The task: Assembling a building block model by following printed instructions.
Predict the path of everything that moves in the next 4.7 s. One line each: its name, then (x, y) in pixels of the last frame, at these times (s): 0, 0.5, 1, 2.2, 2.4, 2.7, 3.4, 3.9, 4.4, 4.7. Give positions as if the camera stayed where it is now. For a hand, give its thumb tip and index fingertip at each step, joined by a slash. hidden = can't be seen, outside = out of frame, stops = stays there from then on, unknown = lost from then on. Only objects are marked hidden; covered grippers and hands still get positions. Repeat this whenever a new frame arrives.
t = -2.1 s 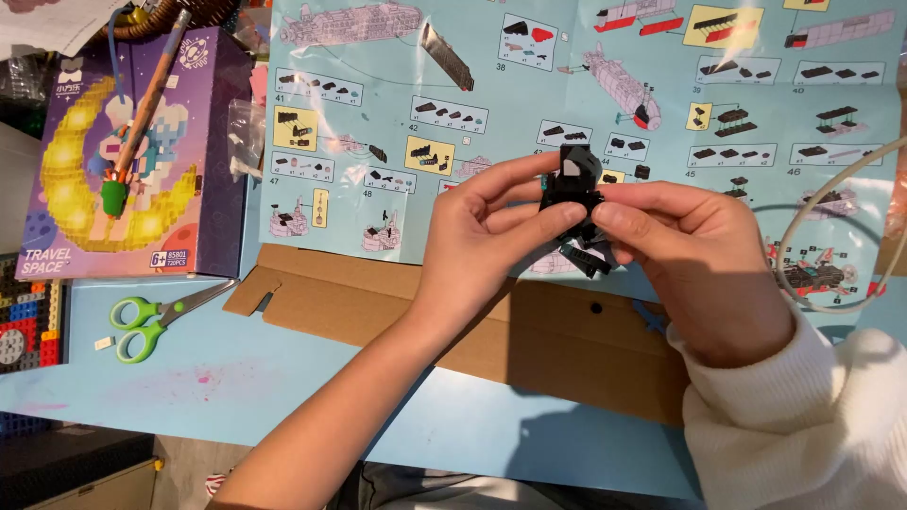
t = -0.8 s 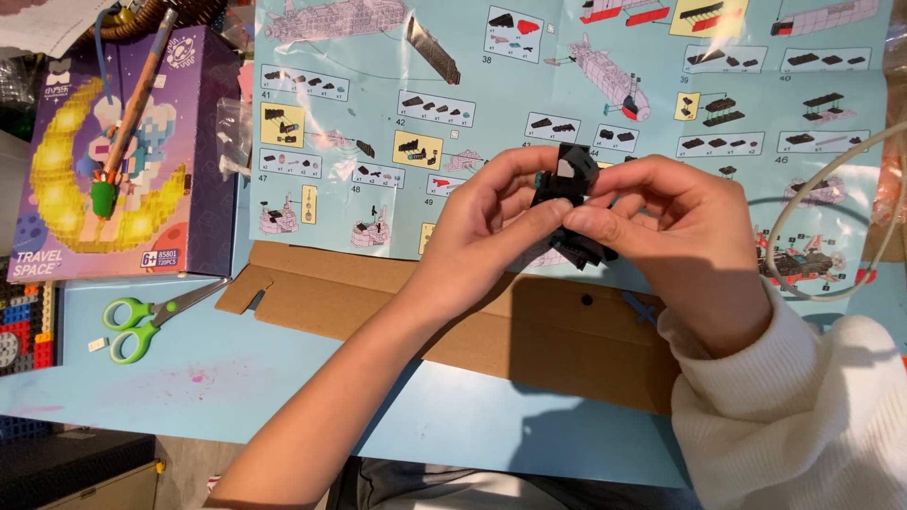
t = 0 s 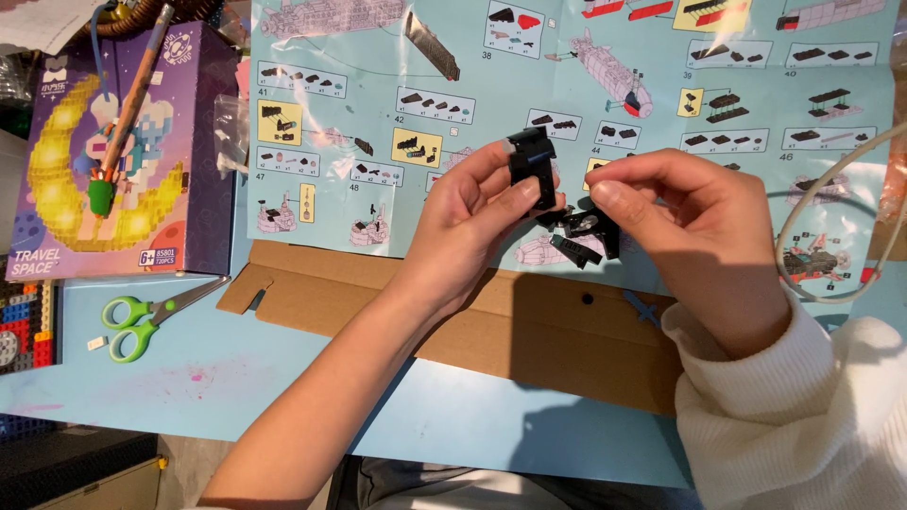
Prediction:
black block assembly with grey round tile: (533, 167) (490, 149) (492, 153) (481, 157) (503, 165) (515, 182) (513, 175) (514, 175) (519, 181) (519, 182)
small black curved block: (550, 217) (550, 217) (550, 217) (546, 195) (562, 163) (553, 158) (537, 167) (522, 169) hidden hidden
left hand: (537, 186)/(548, 157) (496, 169)/(501, 132) (494, 167)/(496, 135) (471, 176)/(486, 126) (493, 185)/(505, 135) (521, 202)/(526, 145) (516, 178)/(504, 214) (508, 167)/(520, 189) (514, 185)/(536, 156) (515, 191)/(534, 161)
right hand: (602, 188)/(594, 177) (634, 172)/(621, 175) (636, 219)/(613, 183) (562, 202)/(568, 184) (586, 174)/(594, 120) (569, 169)/(575, 145) (541, 183)/(550, 152) (545, 213)/(542, 160) (565, 191)/(557, 166) (564, 193)/(557, 166)

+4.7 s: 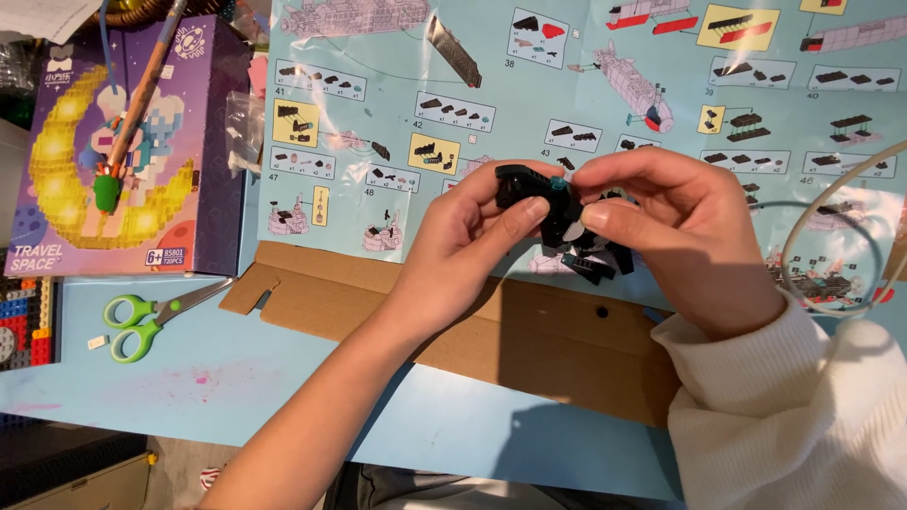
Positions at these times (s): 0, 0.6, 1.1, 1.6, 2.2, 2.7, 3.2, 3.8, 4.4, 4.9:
black block assembly with grey round tile: (541, 197) (539, 191) (509, 169) (516, 171) (546, 199) (562, 192) (550, 215) (544, 228) (544, 152) (555, 176)
black winged block assembly with grey antenna: (609, 251) (609, 251) (609, 251) (606, 227) (635, 162) (632, 155) (623, 171) (571, 216) (633, 157) (594, 182)
left hand: (539, 207)/(558, 176) (535, 194)/(554, 172) (502, 170)/(487, 171) (512, 179)/(520, 184) (533, 196)/(554, 186) (531, 190)/(561, 167) (515, 168)/(568, 187) (528, 180)/(536, 215) (543, 202)/(511, 142) (571, 234)/(547, 151)
right hand: (587, 210)/(579, 181) (573, 216)/(564, 181) (646, 214)/(613, 186) (608, 248)/(593, 205) (660, 173)/(650, 149) (658, 173)/(652, 135) (629, 187)/(632, 138) (587, 220)/(585, 194) (637, 173)/(650, 164) (597, 203)/(611, 183)

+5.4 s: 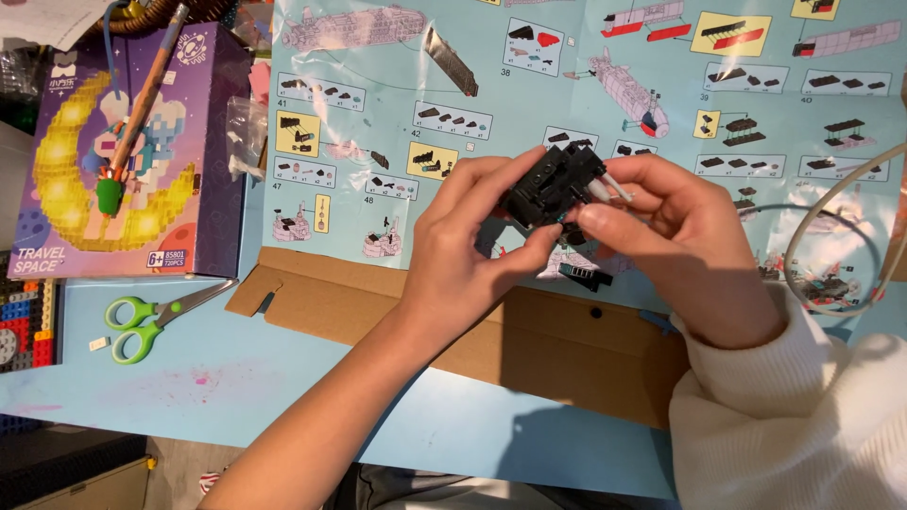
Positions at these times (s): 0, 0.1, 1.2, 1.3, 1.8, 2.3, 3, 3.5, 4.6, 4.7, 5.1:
black block assembly with grey round tile: (540, 188) (537, 185) (546, 209) (545, 207) (559, 211) (537, 215) (541, 235) (536, 236) (522, 194) (524, 186) (548, 193)
black winged block assembly with grey antenna: (581, 176) (583, 180) (591, 210) (589, 210) (597, 210) (576, 220) (582, 241) (576, 241) (553, 194) (547, 186) (558, 186)
left hand: (548, 225)/(539, 153) (542, 220)/(533, 148) (562, 255)/(551, 177) (559, 248)/(550, 172) (558, 254)/(563, 182) (548, 241)/(547, 181) (550, 254)/(553, 204) (541, 256)/(546, 207) (531, 220)/(532, 169) (525, 206)/(533, 168) (531, 207)/(538, 206)
right hand: (589, 211)/(582, 188) (615, 193)/(597, 182) (604, 201)/(612, 247) (600, 207)/(596, 236) (605, 208)/(608, 242) (604, 221)/(592, 197) (570, 264)/(567, 197) (592, 279)/(562, 192) (640, 196)/(586, 142) (598, 216)/(586, 137) (592, 201)/(604, 153)

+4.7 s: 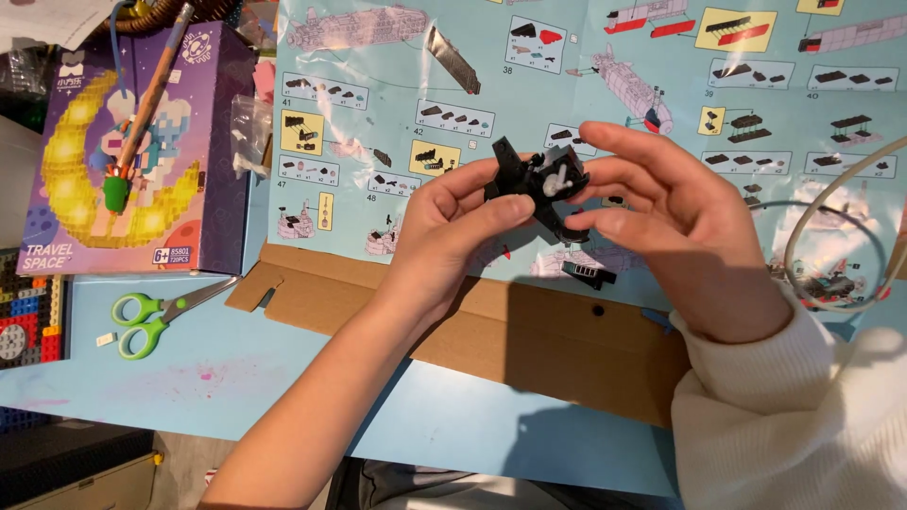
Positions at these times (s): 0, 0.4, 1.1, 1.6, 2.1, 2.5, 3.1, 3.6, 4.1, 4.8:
black block assembly with grey round tile: (527, 184) (551, 191) (535, 197) (511, 170) (534, 220) (541, 180) (539, 178) (537, 180) (535, 181) (516, 178)
black winged block assembly with grey antenna: (550, 184) (562, 183) (559, 165) (529, 159) (557, 215) (576, 200) (563, 201) (557, 199) (557, 197) (576, 178)
left hand: (528, 204)/(536, 166) (534, 205)/(541, 204) (513, 163)/(568, 198) (512, 186)/(515, 165) (533, 193)/(505, 241) (547, 217)/(540, 209) (530, 207)/(539, 209) (534, 209)/(532, 192) (535, 208)/(527, 189) (525, 183)/(539, 170)
right hand: (601, 214)/(589, 134) (595, 199)/(607, 151) (602, 197)/(595, 164) (554, 269)/(554, 260) (556, 242)/(563, 199) (574, 222)/(578, 200) (564, 218)/(571, 202) (556, 219)/(565, 199) (550, 218)/(552, 194) (571, 206)/(567, 188)

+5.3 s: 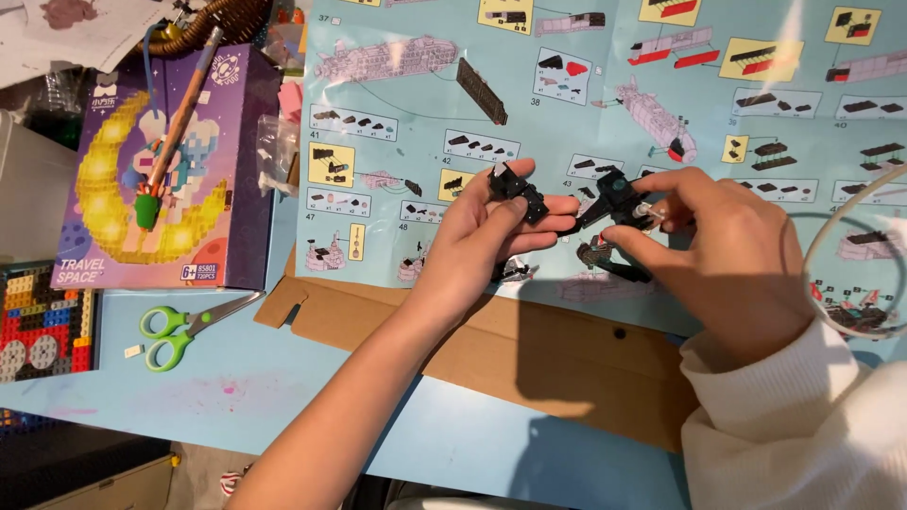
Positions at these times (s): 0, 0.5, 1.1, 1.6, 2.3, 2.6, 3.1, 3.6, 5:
black block assembly with grey round tile: (516, 193) (475, 172) (541, 200) (553, 204) (538, 221) (542, 225) (567, 207) (560, 197) (586, 199)
small black block piece with clip: (510, 271) (499, 276) (551, 232) (569, 222) (564, 241) hidden hidden hidden hidden
left hand: (521, 197)/(534, 173) (483, 175)/(485, 146) (529, 207)/(547, 173) (538, 217)/(546, 184) (544, 222)/(534, 199) (545, 228)/(542, 201) (573, 237)/(557, 141) (556, 213)/(560, 153) (567, 226)/(572, 181)
right hand: (615, 233)/(645, 192) (522, 292)/(520, 266) (574, 239)/(577, 229) (599, 222)/(595, 208) (567, 254)/(585, 230) (574, 246)/(581, 214) (597, 229)/(609, 219) (589, 229)/(590, 224) (607, 214)/(605, 204)

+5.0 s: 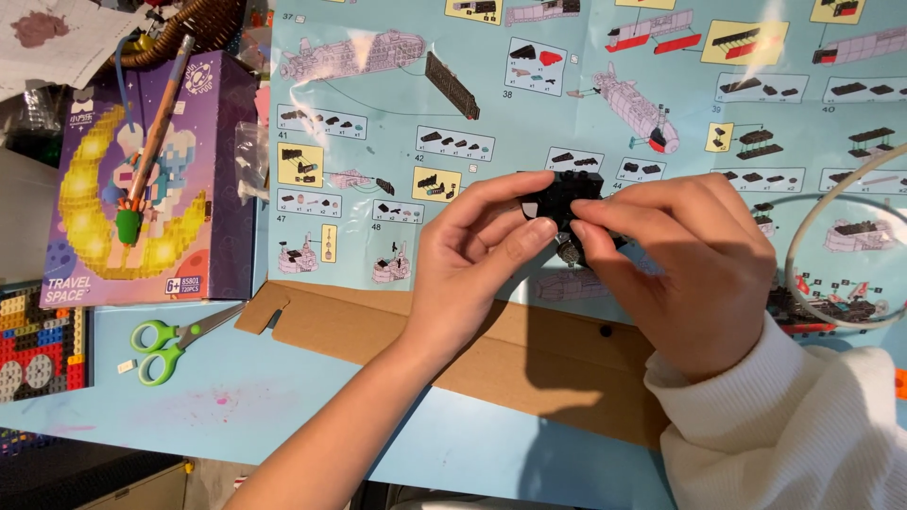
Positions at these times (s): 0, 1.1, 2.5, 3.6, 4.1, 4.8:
black block assembly with grey round tile: (564, 198) (574, 207) (576, 216) (576, 210) (582, 223) (483, 189)
left hand: (545, 228)/(548, 181) (557, 246)/(532, 154) (570, 263)/(548, 204) (563, 249)/(546, 201) (569, 259)/(546, 213) (494, 198)/(488, 169)
right hand: (587, 213)/(585, 202) (585, 232)/(590, 192) (589, 246)/(592, 219) (582, 236)/(584, 229) (584, 247)/(590, 248) (629, 253)/(630, 236)

